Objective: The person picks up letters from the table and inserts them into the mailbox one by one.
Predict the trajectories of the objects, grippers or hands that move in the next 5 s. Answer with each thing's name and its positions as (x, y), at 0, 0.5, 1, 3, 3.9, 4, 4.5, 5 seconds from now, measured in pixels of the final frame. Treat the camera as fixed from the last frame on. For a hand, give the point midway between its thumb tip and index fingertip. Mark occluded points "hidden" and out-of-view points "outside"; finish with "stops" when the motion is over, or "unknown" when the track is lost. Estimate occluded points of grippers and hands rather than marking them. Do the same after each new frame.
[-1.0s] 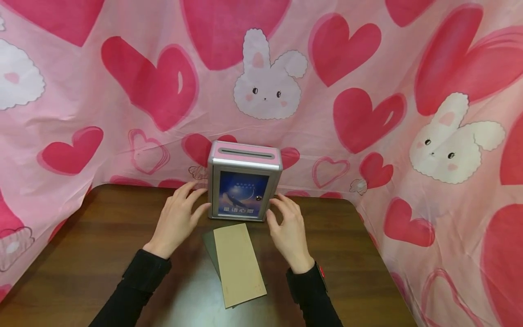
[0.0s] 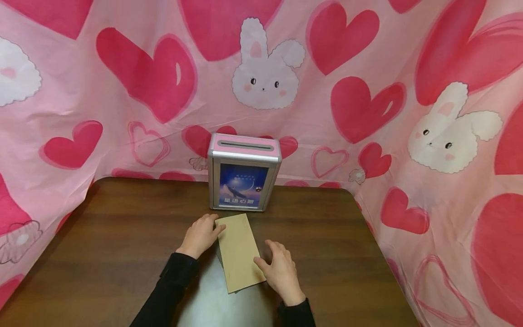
tan envelope: (240, 252) (240, 252) (239, 256) (252, 196) (254, 138) (253, 139) (249, 138) (245, 141)
right hand: (256, 252) (252, 267) (251, 273) (261, 207) (255, 140) (255, 140) (253, 143) (256, 139)

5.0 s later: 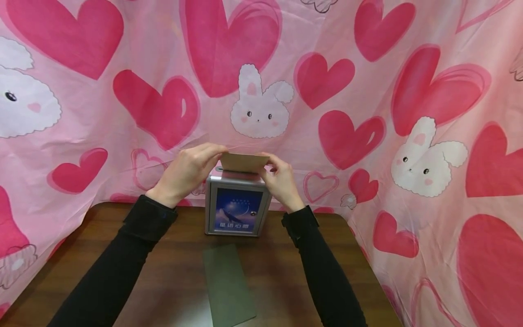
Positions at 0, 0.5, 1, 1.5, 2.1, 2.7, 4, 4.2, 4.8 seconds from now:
dark green envelope: (228, 285) (228, 285) (228, 285) (228, 285) (228, 285) (227, 284) (235, 263) (237, 256) (244, 244)
left hand: (222, 158) (219, 166) (217, 173) (199, 191) (196, 247) (203, 257) (218, 226) (218, 226) (209, 269)
right hand: (252, 163) (254, 166) (255, 171) (259, 201) (246, 276) (240, 296) (241, 290) (247, 286) (256, 226)

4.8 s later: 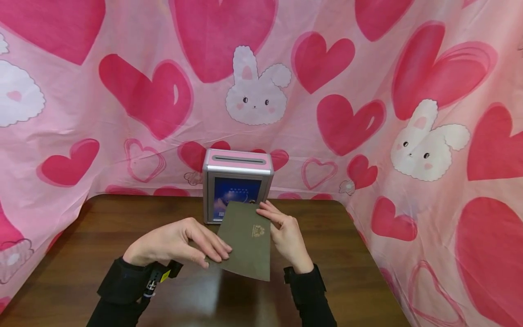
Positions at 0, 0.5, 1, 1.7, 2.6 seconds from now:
dark green envelope: (244, 238) (245, 189) (247, 146) (244, 143) (239, 157)
left hand: (209, 263) (215, 210) (219, 136) (220, 125) (222, 155)
right hand: (255, 217) (252, 182) (254, 166) (245, 156) (249, 151)

